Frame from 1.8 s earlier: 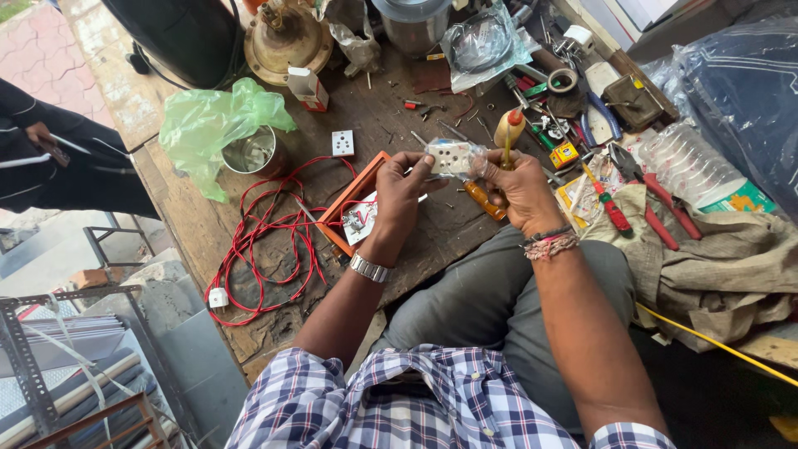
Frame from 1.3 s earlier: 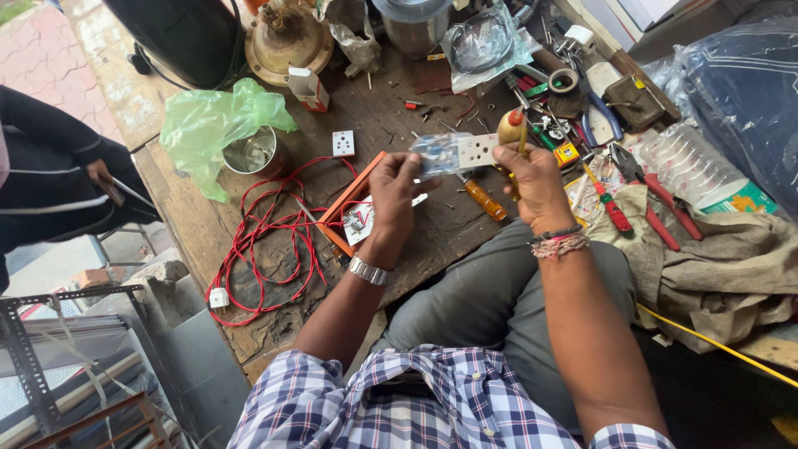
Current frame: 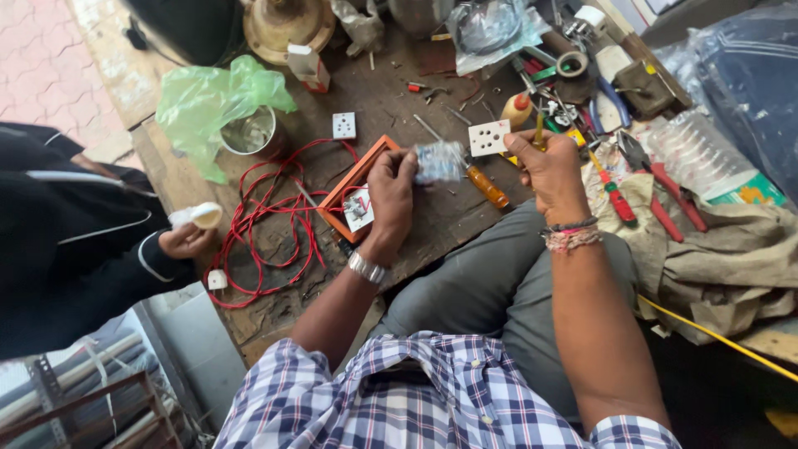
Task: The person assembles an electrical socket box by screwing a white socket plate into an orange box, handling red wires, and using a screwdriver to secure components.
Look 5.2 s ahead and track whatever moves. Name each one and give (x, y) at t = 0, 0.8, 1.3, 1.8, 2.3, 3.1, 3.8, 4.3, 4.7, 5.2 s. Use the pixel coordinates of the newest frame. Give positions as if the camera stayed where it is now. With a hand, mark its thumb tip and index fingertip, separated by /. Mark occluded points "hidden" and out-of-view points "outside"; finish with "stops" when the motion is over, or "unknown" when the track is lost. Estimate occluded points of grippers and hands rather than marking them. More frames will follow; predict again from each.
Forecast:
white five-pin socket: (489, 137) (477, 147) (443, 201) (489, 151) (506, 134) (473, 157) (452, 155) (461, 156) (470, 157) (479, 154)
clear and blue plastic wrapper: (438, 162) (448, 141) (459, 151) (460, 142) (453, 143) (453, 132) (442, 132) (447, 125) (465, 129) (478, 136)
small yellow screwdriver: (539, 131) (523, 141) (490, 184) (538, 141) (552, 143) (509, 153) (463, 183) (465, 180) (498, 154) (515, 153)
left hand: (412, 152)/(417, 152) (428, 141)/(423, 140) (446, 143)/(452, 141) (453, 162)/(459, 132) (424, 134)/(434, 141) (444, 147)/(444, 131) (418, 133)/(437, 129) (435, 131)/(447, 133) (453, 148)/(470, 144) (471, 155)/(471, 164)
right hand: (506, 140)/(510, 145) (492, 153)/(498, 152) (463, 196)/(463, 184) (507, 150)/(507, 152) (522, 138)/(528, 142) (479, 162)/(480, 158) (479, 173)/(473, 165) (484, 170)/(476, 162) (472, 169)/(492, 126) (488, 152)/(499, 151)

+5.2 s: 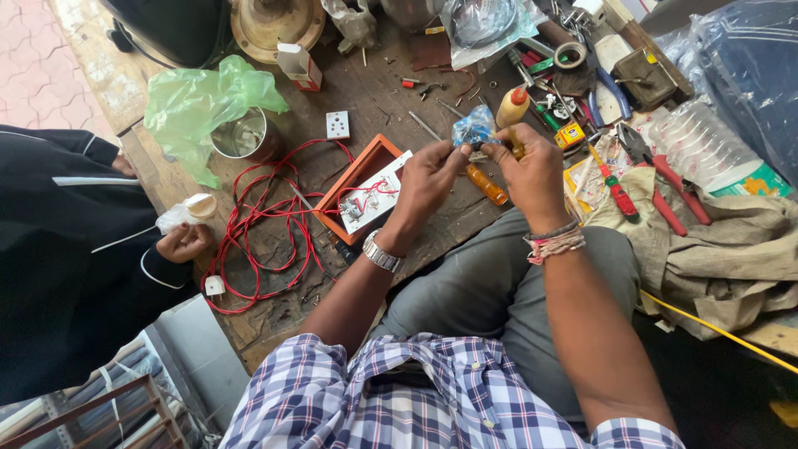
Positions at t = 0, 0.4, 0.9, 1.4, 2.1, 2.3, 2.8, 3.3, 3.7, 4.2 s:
white five-pin socket: (476, 147) (475, 149) (499, 138) (484, 148) (490, 158) (486, 160) (488, 146) (550, 104) (488, 125) (491, 145)
clear and blue plastic wrapper: (474, 128) (470, 140) (462, 145) (486, 177) (496, 181) (492, 186) (495, 172) (543, 137) hidden hidden
small yellow screwdriver: (512, 145) (528, 137) (557, 123) (536, 129) (530, 134) (523, 133) (539, 131) (603, 122) (535, 146) (523, 145)
left hand: (468, 148)/(468, 157) (461, 149)/(461, 154) (450, 150)/(447, 153) (468, 157)/(474, 163) (478, 171)/(476, 174) (478, 173)/(474, 174) (469, 164)/(474, 169) (558, 164)/(566, 140) (468, 106)/(490, 85) (473, 131)/(496, 109)
right hand: (485, 144)/(496, 143) (491, 142)/(501, 138) (526, 127)/(527, 134) (512, 134)/(509, 142) (496, 143)/(507, 149) (492, 141)/(505, 152) (506, 140)/(507, 137) (558, 113)/(571, 105) (513, 146)/(516, 133) (504, 137)/(509, 128)

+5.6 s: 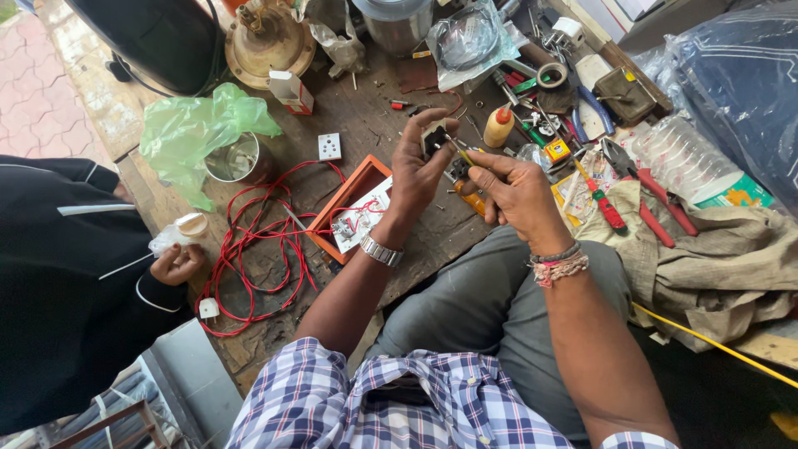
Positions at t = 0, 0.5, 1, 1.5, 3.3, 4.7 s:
white five-pin socket: (435, 137) (441, 143) (461, 161) (464, 161) (462, 162) (460, 169)
small yellow screwdriver: (465, 156) (480, 162) (496, 161) (500, 161) hidden (502, 158)
left hand: (453, 145)/(445, 114) (455, 151)/(453, 119) (458, 158)/(465, 125) (454, 149)/(468, 134) (439, 144)/(456, 137) (442, 149)/(458, 151)
right hand: (475, 174)/(468, 157) (476, 170)/(475, 151) (473, 165)/(478, 166) (474, 160)/(476, 161) outside (473, 168)/(474, 171)

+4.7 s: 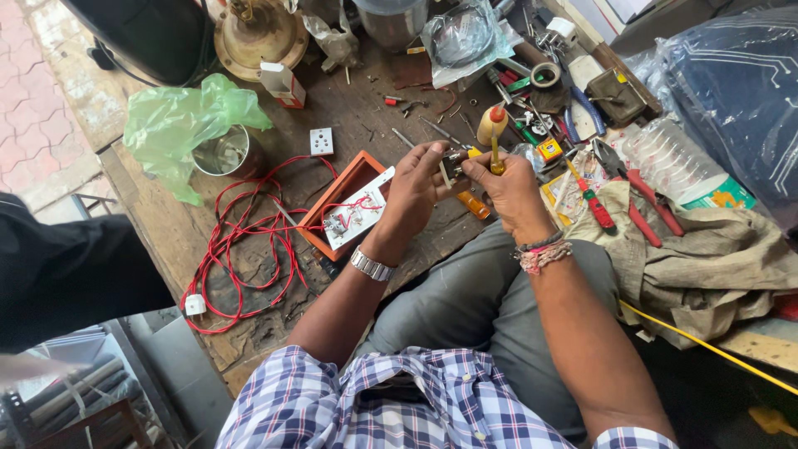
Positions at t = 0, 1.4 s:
left hand: (435, 146)/(450, 148) (396, 194)/(381, 165)

